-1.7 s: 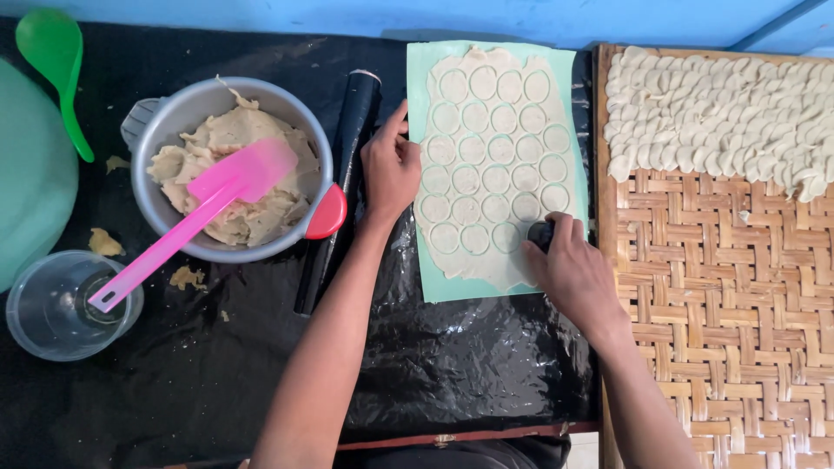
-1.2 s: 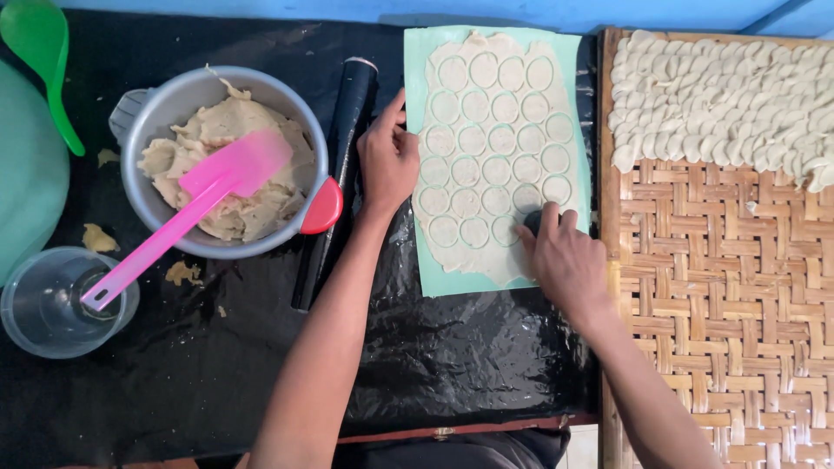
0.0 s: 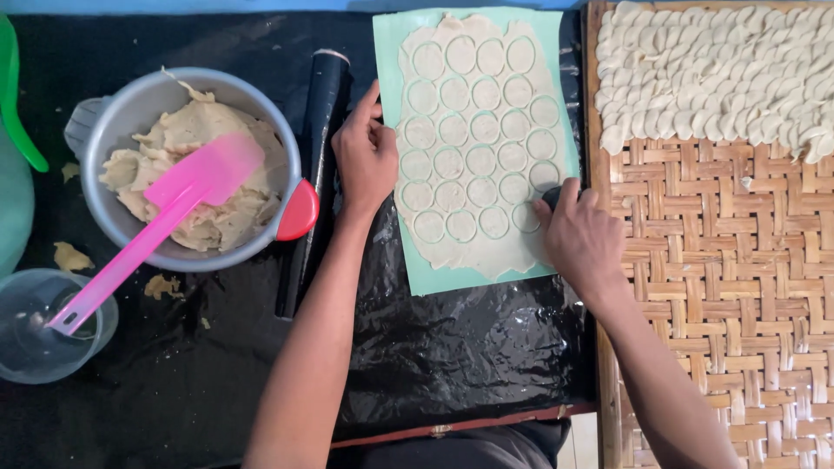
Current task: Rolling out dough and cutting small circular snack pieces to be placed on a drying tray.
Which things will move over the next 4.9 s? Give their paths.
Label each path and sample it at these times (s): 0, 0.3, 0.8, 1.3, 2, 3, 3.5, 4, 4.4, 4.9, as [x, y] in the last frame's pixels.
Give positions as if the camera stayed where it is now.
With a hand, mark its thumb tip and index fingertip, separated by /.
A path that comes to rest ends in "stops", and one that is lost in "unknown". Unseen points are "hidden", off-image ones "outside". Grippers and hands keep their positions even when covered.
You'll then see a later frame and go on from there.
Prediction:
small black round cutter: [554, 198] [510, 233] [467, 251] [512, 234] [499, 257] [532, 247] [559, 216] [513, 68] [530, 109] [530, 109]
green sheet with rolled dough: [477, 150] [477, 150] [477, 150] [477, 150] [477, 150] [477, 150] [477, 150] [439, 208] [459, 214] [439, 206]
pink spatula: [177, 210] [177, 210] [177, 210] [177, 210] [177, 210] [177, 210] [177, 210] [177, 210] [168, 212] [233, 200]
round dough piece: [422, 96] [422, 96] [422, 96] [422, 96] [422, 96] [422, 96] [422, 96] [358, 178] [380, 191] [376, 162]
round dough piece: [453, 94] [453, 94] [453, 94] [453, 94] [453, 94] [453, 94] [453, 94] [384, 161] [406, 175] [405, 149]
round dough piece: [486, 94] [486, 94] [486, 94] [486, 94] [486, 94] [486, 94] [486, 94] [414, 144] [434, 160] [433, 140]
round dough piece: [517, 91] [517, 91] [517, 91] [517, 91] [517, 91] [517, 91] [517, 91] [440, 127] [458, 146] [462, 130]
round dough piece: [520, 55] [520, 55] [520, 55] [520, 55] [520, 55] [520, 55] [520, 55] [421, 90] [447, 113] [457, 95]
round dough piece: [545, 112] [545, 112] [545, 112] [545, 112] [545, 112] [545, 112] [545, 112] [507, 140] [485, 157] [491, 144]
round dough piece: [491, 57] [491, 57] [491, 57] [491, 57] [491, 57] [491, 57] [491, 57] [398, 108] [426, 124] [429, 103]
round dough piece: [461, 55] [461, 55] [461, 55] [461, 55] [461, 55] [461, 55] [461, 55] [372, 120] [401, 134] [400, 108]
left hand: [382, 126]/[380, 78] [380, 125]/[379, 80] [381, 130]/[377, 86] [382, 129]/[376, 85] [380, 135]/[378, 91] [377, 134]/[374, 88] [360, 134]/[355, 84] [348, 222]/[323, 183] [370, 239]/[362, 207] [339, 227]/[350, 217]
right hand: [534, 205]/[571, 201] [498, 244]/[529, 222] [449, 263]/[485, 251] [493, 245]/[524, 232] [485, 266]/[517, 250] [516, 253]/[553, 252] [538, 218]/[571, 218] [496, 82]/[533, 26] [122, 267]/[111, 223] [280, 288]/[271, 264]

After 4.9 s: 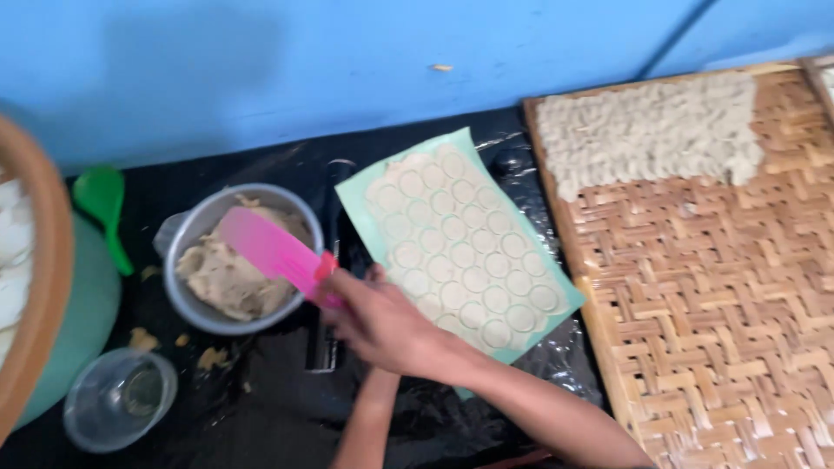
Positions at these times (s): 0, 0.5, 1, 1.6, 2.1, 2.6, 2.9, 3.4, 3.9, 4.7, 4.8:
green sheet with rolled dough: [456, 255] [502, 259] stops
pink spatula: [293, 263] [556, 259] [506, 251] [500, 246] [488, 247] [557, 235] [621, 225] [626, 230] [544, 241] [522, 241] [522, 241]
round dough piece: [397, 228] [453, 207] [449, 210] [449, 212] [450, 210] [527, 194] [611, 182] [594, 187] stops
round dough piece: [420, 214] [480, 205] hidden hidden [475, 206] stops
round dough piece: [442, 203] [503, 204] stops
round dough piece: [464, 191] [526, 199] stops
round dough piece: [453, 165] [527, 174] [521, 174] stops
round dough piece: [490, 198] [515, 206] [545, 216] stops
round dough piece: [433, 176] [506, 175] [500, 177] stops
round dough piece: [410, 184] [484, 175] [477, 177] stops
left hand: [374, 290]/[383, 281] [414, 231]/[423, 214] [414, 233]/[421, 218] [418, 234]/[424, 217] [418, 235]/[423, 218] [416, 235]/[422, 220] [415, 234]/[421, 218] [415, 234]/[419, 217] [418, 234]/[420, 215] stops
right hand: [336, 313]/[328, 296] [576, 295]/[582, 270] [524, 278]/[530, 260] [518, 272]/[524, 259] [512, 272]/[513, 260] [581, 266]/[575, 261] [637, 253]/[640, 249] [641, 254]/[646, 251] [566, 274]/[572, 256] [542, 268]/[549, 255] [542, 266]/[548, 253]

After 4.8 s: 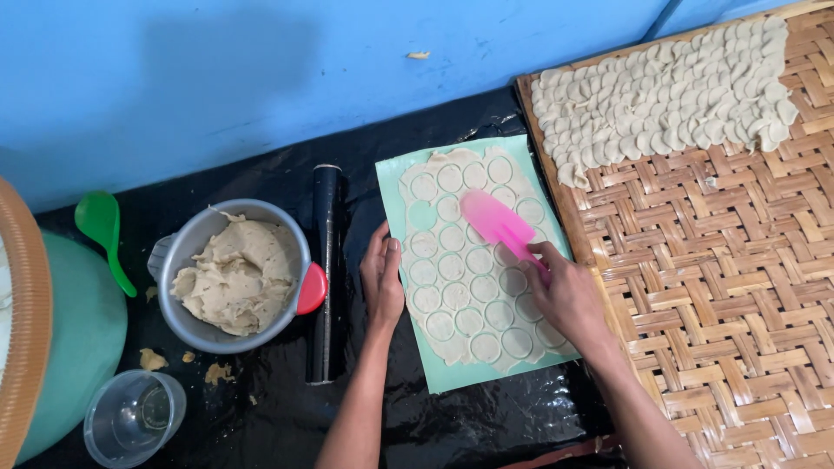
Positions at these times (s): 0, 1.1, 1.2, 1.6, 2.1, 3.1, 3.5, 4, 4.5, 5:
pink spatula: [512, 237] [633, 209] [636, 208] [637, 216] [573, 224] [535, 233] [522, 230] [649, 204] [658, 210] [575, 230]
round dough piece: [450, 208] [606, 165] [606, 165] [587, 173] [587, 173] [587, 173] [587, 173] hidden hidden hidden
round dough piece: [477, 203] [477, 203] [477, 203] [477, 203] [477, 203] [477, 203] [471, 199] [619, 158] [608, 167] [608, 167]
right hand: [525, 265]/[533, 250] [640, 241]/[647, 236] [642, 241]/[652, 237] [644, 243]/[653, 238] [586, 263]/[595, 248] [549, 261]/[559, 245] [545, 263]/[538, 258] [652, 242]/[653, 237] [664, 241]/[671, 236] [589, 263]/[600, 250]

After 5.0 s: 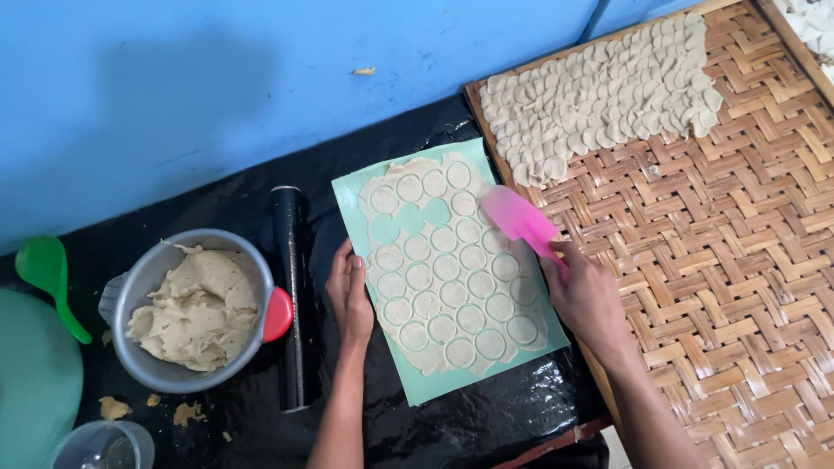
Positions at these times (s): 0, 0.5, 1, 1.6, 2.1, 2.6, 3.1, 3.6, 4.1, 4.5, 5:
pink spatula: [532, 231] [524, 231] [514, 229] [559, 207] [608, 195] [611, 199] [517, 216] [510, 208] [507, 207] [511, 203] [619, 190]
round dough piece: [464, 203] [464, 203] [467, 202] [525, 168] [581, 157] [566, 163] [566, 163] [566, 163] [566, 163] [566, 163] hidden
round dough piece: [459, 175] [459, 175] [459, 175] [459, 175] [459, 175] [459, 175] [459, 175] [459, 175] [460, 172] [473, 165] [594, 146]
right hand: [547, 261]/[557, 247] [536, 258]/[545, 244] [530, 254]/[535, 243] [573, 239]/[572, 235] [617, 227]/[622, 223] [611, 239]/[620, 227] [524, 242]/[534, 229] [518, 236]/[527, 222] [526, 238]/[522, 237] [533, 235]/[524, 230] [625, 224]/[622, 218]

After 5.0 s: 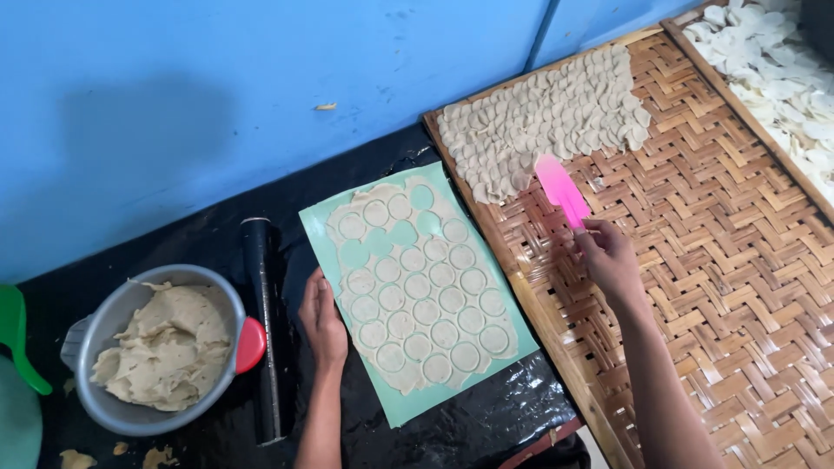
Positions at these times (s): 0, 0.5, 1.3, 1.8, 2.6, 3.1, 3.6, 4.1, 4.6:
pink spatula: [568, 201] [581, 211] [510, 247] [501, 251] [530, 227] [578, 199] [560, 207] [453, 230] [450, 225]
round dough piece: [455, 231] [455, 231] [453, 234] [452, 233] [493, 192] [547, 165] hidden hidden hidden
left hand: [322, 280]/[332, 262] [319, 278]/[332, 264] [312, 269]/[321, 263] stops
right hand: [577, 231]/[574, 226] [590, 234]/[597, 227] [524, 275]/[531, 260] [515, 276]/[525, 265] [551, 257]/[545, 254] [587, 227]/[593, 221] [566, 241]/[573, 232] [468, 255]/[474, 241] [465, 252]/[472, 237]

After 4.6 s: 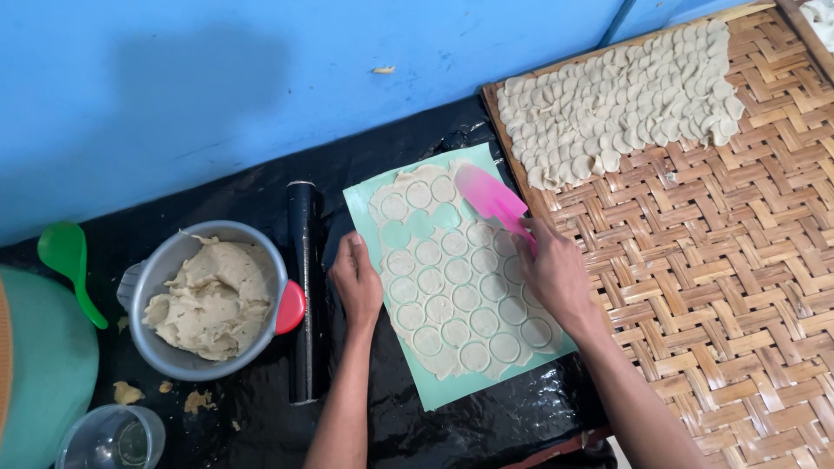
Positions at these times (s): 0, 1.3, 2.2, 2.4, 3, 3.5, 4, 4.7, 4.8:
pink spatula: [503, 208] [514, 208] [669, 201] [689, 196] [482, 216] [470, 217] [502, 210] [676, 186] [685, 190]
round dough piece: [443, 189] [467, 175] [642, 159] [621, 159] [621, 159] [621, 159] [621, 159] hidden hidden
round dough piece: [418, 194] [418, 194] [418, 194] [418, 194] [418, 194] [418, 194] [453, 179] [662, 145] [662, 143]
right hand: [515, 239]/[524, 224] [543, 241]/[533, 235] [675, 229]/[680, 227] [689, 230]/[702, 221] [499, 245]/[505, 230] [490, 245]/[496, 230] [525, 249]/[519, 240] [679, 218]/[689, 214] [685, 219]/[696, 216]

